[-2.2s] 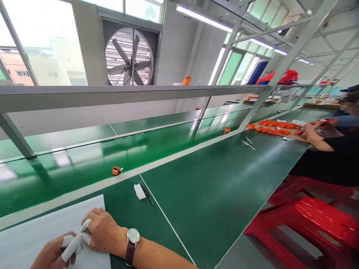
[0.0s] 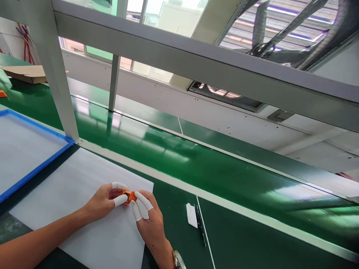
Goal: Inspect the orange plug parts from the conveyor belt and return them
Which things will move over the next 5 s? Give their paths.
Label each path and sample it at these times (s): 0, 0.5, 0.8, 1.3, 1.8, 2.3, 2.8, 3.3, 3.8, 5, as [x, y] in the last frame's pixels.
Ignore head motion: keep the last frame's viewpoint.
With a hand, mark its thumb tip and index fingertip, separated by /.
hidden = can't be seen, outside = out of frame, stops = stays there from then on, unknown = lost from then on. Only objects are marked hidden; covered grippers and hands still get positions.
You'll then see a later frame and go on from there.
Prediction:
left hand: [129, 196]/[131, 193] [128, 199]/[133, 190] [128, 200]/[134, 191] [128, 202]/[132, 194] [129, 202]/[133, 196] [128, 196]/[132, 191] [130, 201]/[136, 196] [131, 202]/[136, 197] [131, 203]/[137, 197] [127, 204]/[131, 189]

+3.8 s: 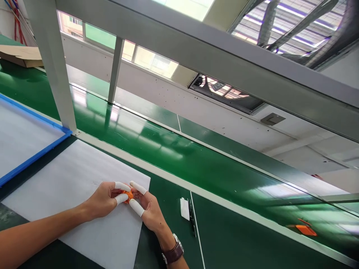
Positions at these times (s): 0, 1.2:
orange plug part: [128, 196] [122, 189]
left hand: [129, 195]/[135, 190] [125, 196]/[129, 182]
right hand: [131, 201]/[131, 183] [135, 193]/[131, 186]

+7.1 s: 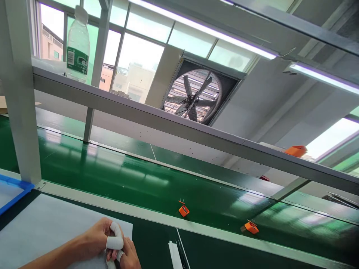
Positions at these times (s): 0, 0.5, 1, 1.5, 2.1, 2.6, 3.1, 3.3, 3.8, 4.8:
orange plug part: [184, 211] [184, 211] [184, 211] [184, 211] [184, 211] [160, 205] outside outside [96, 266] [100, 255]
left hand: [124, 245]/[120, 248] [114, 204]/[116, 222] [122, 224]/[122, 232] [123, 223]/[122, 229] [131, 222]/[125, 226] [151, 195]/[149, 195] [123, 243]/[129, 236] [108, 255]/[113, 241] [101, 262]/[111, 252] [99, 263]/[109, 241]
right hand: [120, 248]/[112, 240] [112, 260]/[106, 251] [112, 260]/[111, 256] [114, 267]/[111, 256] [110, 267]/[106, 254] [109, 267]/[105, 252] [113, 265]/[105, 248] [112, 257]/[103, 251] [112, 259]/[109, 244] [106, 261]/[107, 237]

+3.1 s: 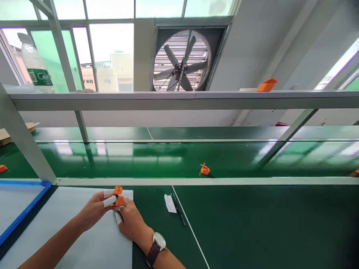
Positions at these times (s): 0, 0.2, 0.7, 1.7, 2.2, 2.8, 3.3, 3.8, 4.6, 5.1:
orange plug part: [118, 198] [105, 208] [101, 210] [111, 213] [115, 217] [119, 218] [114, 213] [109, 172] [89, 170] [89, 170]
orange plug part: [205, 170] [205, 170] [205, 170] [205, 170] [205, 170] [205, 170] [205, 170] [205, 170] [143, 169] [122, 180]
left hand: [117, 198]/[123, 195] [110, 208]/[115, 201] [107, 214]/[115, 208] [107, 216]/[113, 203] [109, 216]/[115, 204] [110, 214]/[114, 204] [106, 213]/[109, 200] [112, 173]/[109, 169] [144, 170]/[142, 168] [121, 185]/[124, 180]
right hand: [123, 220]/[114, 211] [120, 214]/[112, 212] [116, 212]/[111, 203] [112, 214]/[112, 202] [112, 215]/[113, 202] [114, 215]/[113, 203] [119, 209]/[113, 203] [120, 210]/[114, 207] [121, 211]/[116, 208] [125, 209]/[117, 200]

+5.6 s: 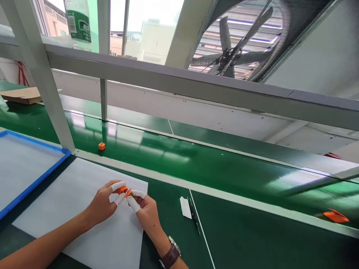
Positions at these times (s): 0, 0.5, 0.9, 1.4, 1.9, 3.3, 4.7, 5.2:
orange plug part: [123, 191] [114, 188] [115, 187] [119, 186] [119, 186] [115, 184] [87, 135] [87, 135]
left hand: [121, 193]/[127, 184] [124, 197]/[129, 190] [124, 201]/[130, 190] [124, 201]/[131, 190] [125, 198]/[131, 194] [123, 193]/[122, 185] [137, 185]/[139, 186] [131, 193]/[133, 196]
right hand: [128, 197]/[128, 193] [130, 203]/[125, 192] [129, 199]/[130, 188] [128, 198]/[128, 188] [129, 201]/[128, 186] [133, 197]/[128, 191] [136, 198]/[129, 193] [137, 201]/[130, 193]

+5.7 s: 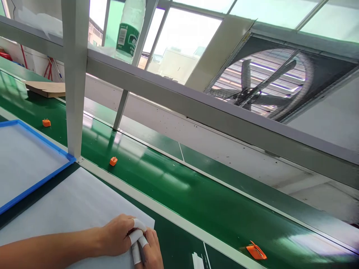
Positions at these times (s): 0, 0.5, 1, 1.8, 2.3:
left hand: [136, 233]/[145, 239] [135, 233]/[143, 238] [137, 232]/[144, 236] [134, 230]/[145, 232] [136, 228]/[143, 229]

